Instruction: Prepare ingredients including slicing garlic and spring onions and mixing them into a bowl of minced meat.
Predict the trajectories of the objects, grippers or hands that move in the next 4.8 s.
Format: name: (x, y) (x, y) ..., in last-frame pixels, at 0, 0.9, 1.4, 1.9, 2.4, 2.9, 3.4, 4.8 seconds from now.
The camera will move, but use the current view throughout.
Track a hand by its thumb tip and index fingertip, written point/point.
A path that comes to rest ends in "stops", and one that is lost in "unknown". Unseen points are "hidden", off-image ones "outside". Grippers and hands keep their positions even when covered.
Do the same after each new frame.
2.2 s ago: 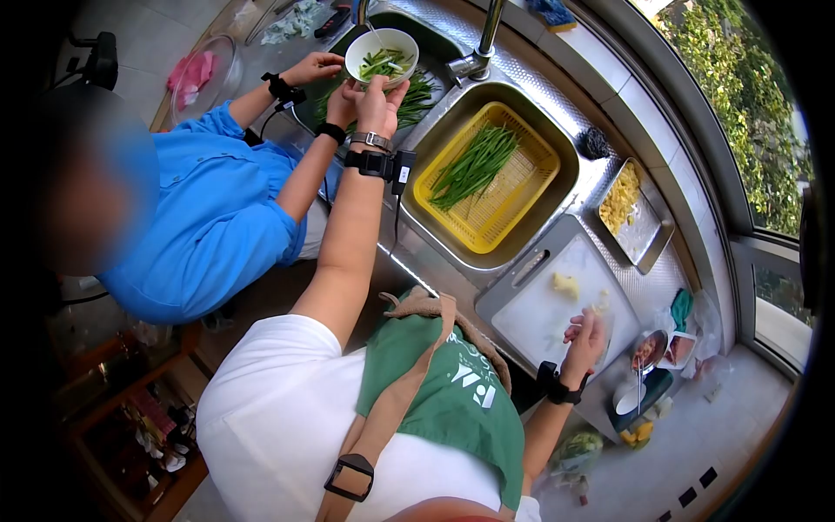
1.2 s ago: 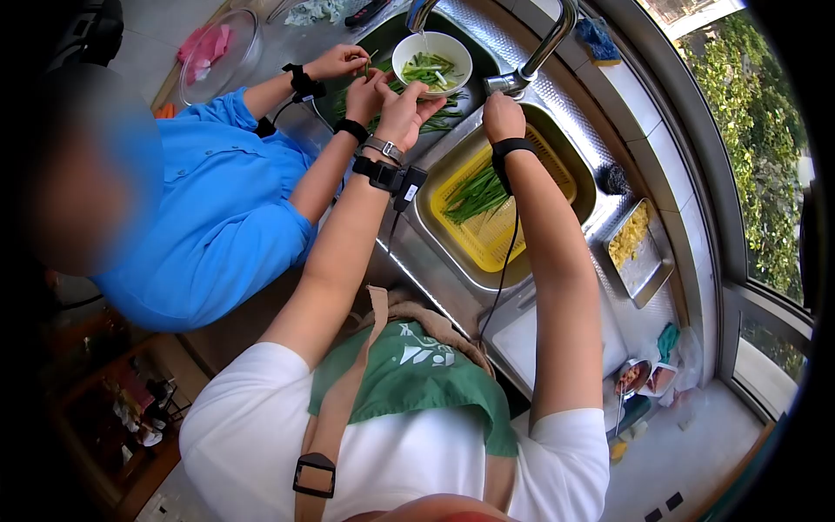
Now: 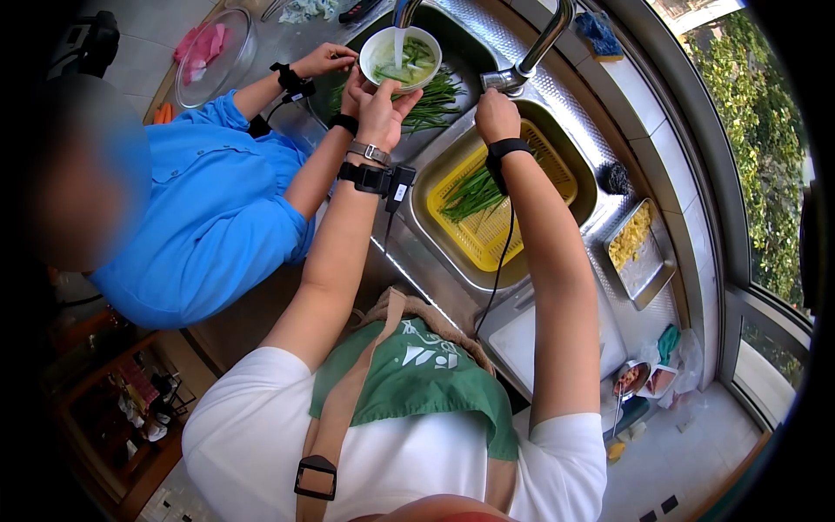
white bowl of chopped spring onions: (401, 59) (447, 119) (548, 334) (550, 373) stops
left hand: (399, 79)/(373, 68) (424, 145)/(405, 110) (528, 343)/(542, 306) (542, 374)/(554, 351) (539, 377)/(552, 379) (544, 380)/(556, 377) (549, 371)/(550, 368) (543, 369)/(546, 367)
right hand: (486, 95)/(486, 100) (521, 192)/(525, 180) (539, 395)/(544, 386) (548, 401)/(557, 394) (555, 402)/(561, 395) (563, 402)/(569, 393) stops

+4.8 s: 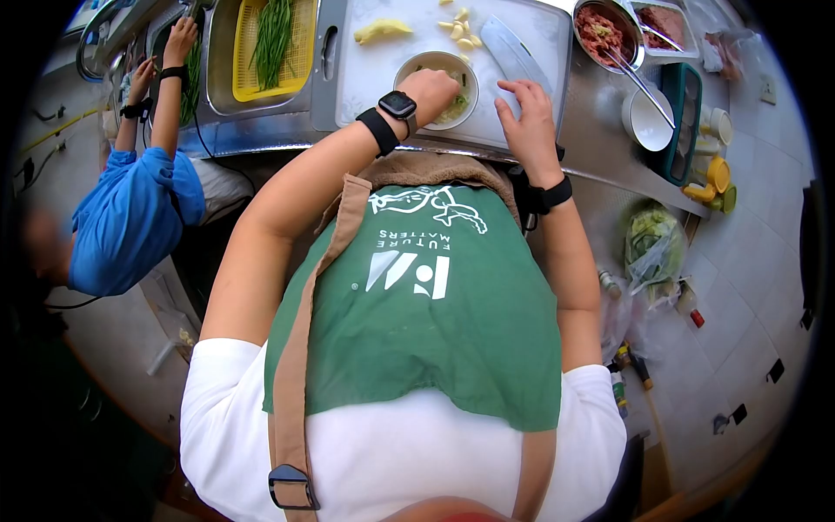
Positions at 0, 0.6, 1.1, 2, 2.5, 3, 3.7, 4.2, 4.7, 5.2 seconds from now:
left hand: (440, 96)/(446, 92) (441, 98)/(453, 82) (435, 93)/(451, 83) (435, 100)/(455, 76) (425, 89)/(436, 81) (439, 92)/(445, 90) (443, 98)/(451, 87) (445, 101)/(453, 83) (441, 86)/(441, 86) (444, 95)/(450, 84)
right hand: (499, 100)/(502, 82) (496, 99)/(499, 83) (495, 100)/(498, 83) (477, 95)/(477, 75) (474, 95)/(473, 76) (480, 96)/(481, 76) stops

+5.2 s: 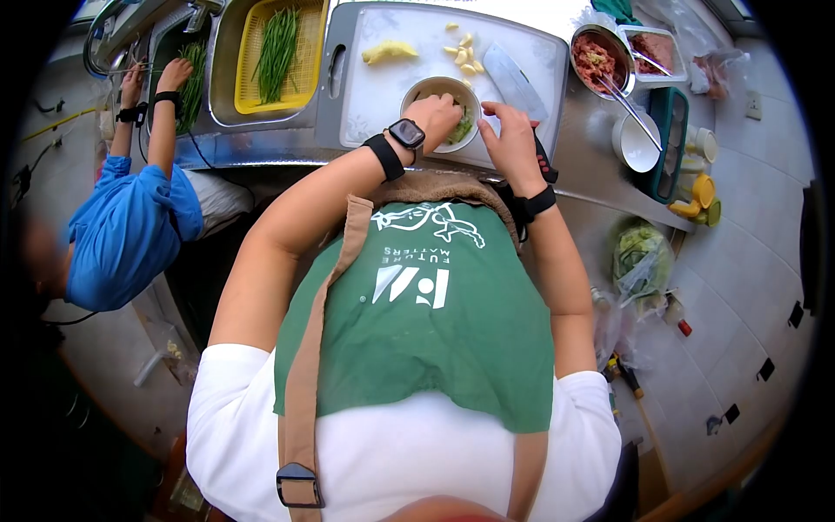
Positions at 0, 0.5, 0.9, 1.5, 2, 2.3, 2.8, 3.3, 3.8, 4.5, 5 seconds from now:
left hand: (447, 120)/(452, 109) (443, 120)/(455, 106) (442, 110)/(440, 113) (451, 120)/(452, 116) (439, 123)/(456, 108) (443, 118)/(463, 104) (442, 125)/(455, 114) (446, 115)/(459, 106) (447, 118)/(453, 109) (453, 116)/(445, 107) (436, 118)/(477, 97)
right hand: (481, 119)/(485, 103) (483, 116)/(488, 99) (480, 114)/(484, 97) (480, 113)/(484, 96) (483, 115)/(488, 100) (483, 119)/(487, 103) (484, 122)/(488, 106) (482, 123)/(487, 106) (482, 124)/(487, 106) (471, 120)/(477, 108) (526, 76)/(531, 76)

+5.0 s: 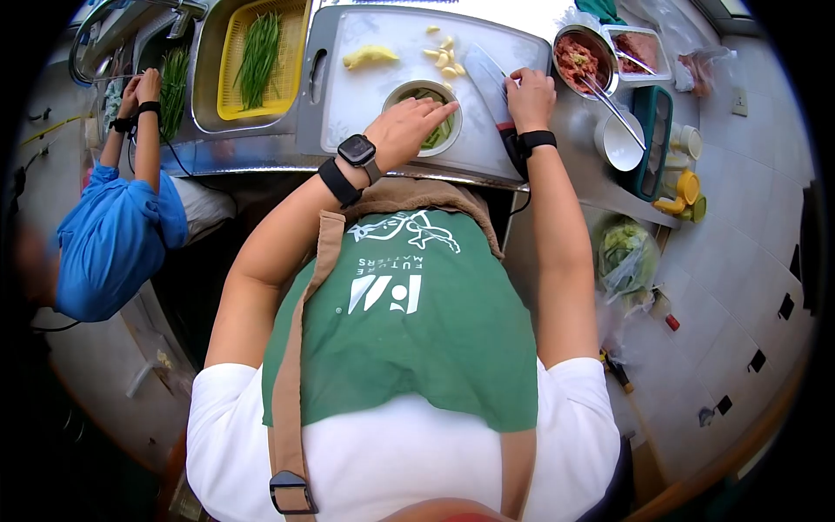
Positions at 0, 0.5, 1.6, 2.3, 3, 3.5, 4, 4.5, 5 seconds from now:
white bowl of chopped spring onions: (423, 117) (423, 117) (426, 115) outside outside stops
peeled piece of ginger: (370, 55) (370, 55) (370, 55) (397, 27) outside outside stops
handful of peeled garlic cloves: (444, 57) (444, 57) (444, 57) (444, 57) (444, 57) (444, 57) (438, 71) (437, 70) outside
left hand: (416, 121)/(457, 99) (421, 120)/(443, 91) (408, 91)/(430, 68) (384, 32)/(388, 18) outside (439, 24)/(447, 13) (430, 79)/(439, 54) (436, 72)/(439, 59) outside
right hand: (507, 77)/(512, 77) (460, 99)/(466, 98) (455, 113)/(455, 94) outside outside (459, 41)/(453, 26) (448, 80)/(440, 59) (441, 73)/(441, 60) outside

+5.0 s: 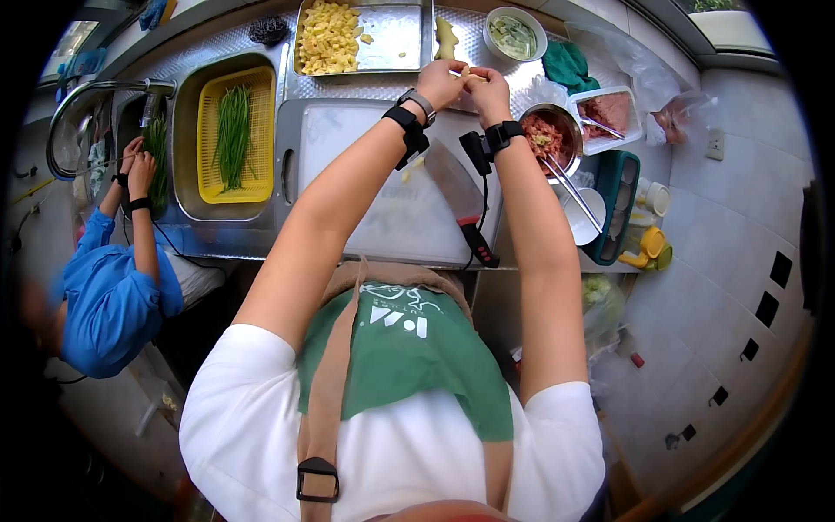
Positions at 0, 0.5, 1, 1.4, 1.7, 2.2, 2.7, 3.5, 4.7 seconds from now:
few peeled garlic cloves: (412, 167) (412, 167) (410, 166) (443, 84) (450, 72) stops
steel bowl of minced meat: (549, 141) (549, 141) (549, 141) (549, 141) (552, 147) (523, 167) (338, 232) (329, 229) (339, 230)
pair of metal chopsticks: (574, 193) (574, 193) (574, 193) (574, 193) (574, 193) (552, 199) (398, 252) (367, 236) (359, 255)
left hand: (465, 77)/(463, 65) (460, 74)/(474, 52) (406, 172)/(400, 165) (443, 90)/(443, 79) (514, 137)/(507, 119) (486, 150)/(488, 118) (317, 223)/(314, 192) (318, 216)/(318, 189) (322, 214)/(323, 190)
right hand: (463, 73)/(466, 69) (480, 73)/(488, 49) (417, 162)/(416, 155) (466, 99)/(469, 96) (514, 171)/(509, 173) (559, 186)/(550, 189) (376, 244)/(380, 238) (348, 235)/(362, 239) (339, 247)/(352, 248)

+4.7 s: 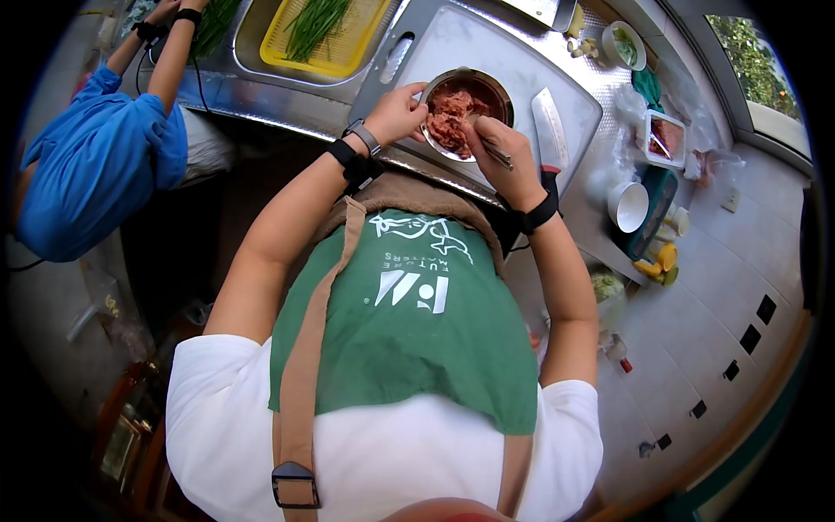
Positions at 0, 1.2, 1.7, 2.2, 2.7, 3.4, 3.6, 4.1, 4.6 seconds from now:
pair of metal chopsticks: (488, 144) (514, 133) (493, 160) (506, 116) (522, 155) (520, 155) (513, 127) (539, 141) (506, 165)
right hand: (475, 125)/(486, 132) (499, 115)/(511, 128) (472, 138)/(487, 144) (490, 106)/(499, 115) (509, 126)/(520, 135) (499, 135)/(510, 143) (500, 111)/(509, 121) (515, 118)/(525, 128) (491, 140)/(502, 148)

